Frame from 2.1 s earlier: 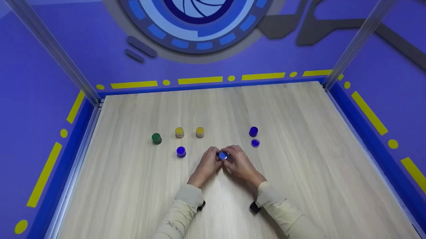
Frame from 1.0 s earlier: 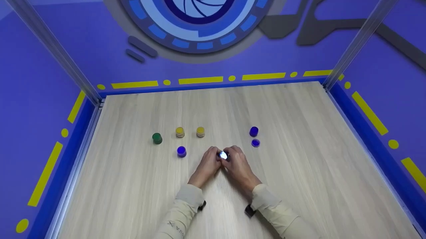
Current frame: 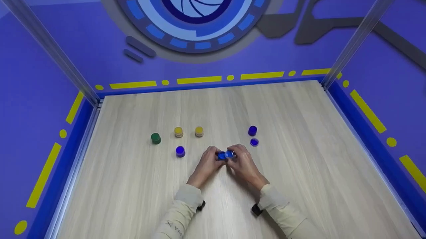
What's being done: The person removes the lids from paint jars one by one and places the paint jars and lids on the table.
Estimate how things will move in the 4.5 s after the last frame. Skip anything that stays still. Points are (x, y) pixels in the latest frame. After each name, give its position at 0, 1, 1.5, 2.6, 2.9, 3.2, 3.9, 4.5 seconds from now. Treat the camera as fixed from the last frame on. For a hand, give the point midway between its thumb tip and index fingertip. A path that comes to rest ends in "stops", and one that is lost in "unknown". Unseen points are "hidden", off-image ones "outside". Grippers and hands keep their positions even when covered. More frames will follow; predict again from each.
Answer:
blue paint jar: (222, 156) (224, 156) (228, 156) (237, 156) (240, 156) (242, 156) (247, 155) (253, 154)
blue jar lid: (230, 154) (249, 156) (258, 153) (268, 151) (270, 152) (272, 153) (273, 157) (273, 160)
left hand: (225, 159) (227, 160) (231, 160) (240, 159) (243, 159) (244, 159) (250, 159) (256, 158)
right hand: (230, 157) (249, 158) (258, 155) (270, 153) (272, 154) (274, 155) (275, 159) (274, 161)

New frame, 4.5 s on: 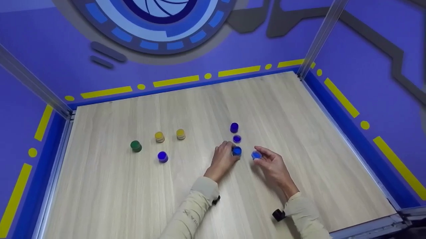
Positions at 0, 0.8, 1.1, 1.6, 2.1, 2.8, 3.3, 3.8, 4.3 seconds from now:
blue jar lid: (256, 155) (249, 161) (247, 161) (244, 164) stops
left hand: (239, 154) (241, 153) (241, 153) (240, 153) (240, 152) (237, 152) (224, 158) (208, 163) (188, 166)
right hand: (257, 156) (249, 163) (247, 164) (245, 167) (243, 168) (243, 167) (243, 166) stops

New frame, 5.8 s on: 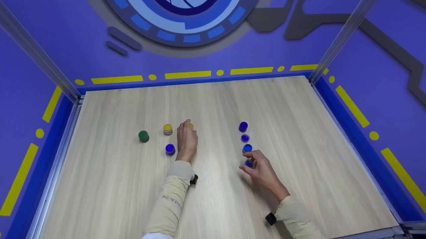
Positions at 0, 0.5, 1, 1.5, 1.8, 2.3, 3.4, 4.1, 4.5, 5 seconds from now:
yellow paint jar: (191, 127) (192, 130) (195, 140) (200, 150) (202, 157) (204, 167) (204, 173) stops
yellow jar lid: (191, 125) (192, 129) (196, 139) (200, 149) (201, 156) (205, 166) (205, 171) stops
left hand: (195, 128) (196, 131) (200, 140) (204, 151) (207, 158) (210, 168) (208, 176) stops
right hand: (244, 164) (235, 164) (229, 165) (221, 164) (218, 165) (210, 169) (206, 174) stops

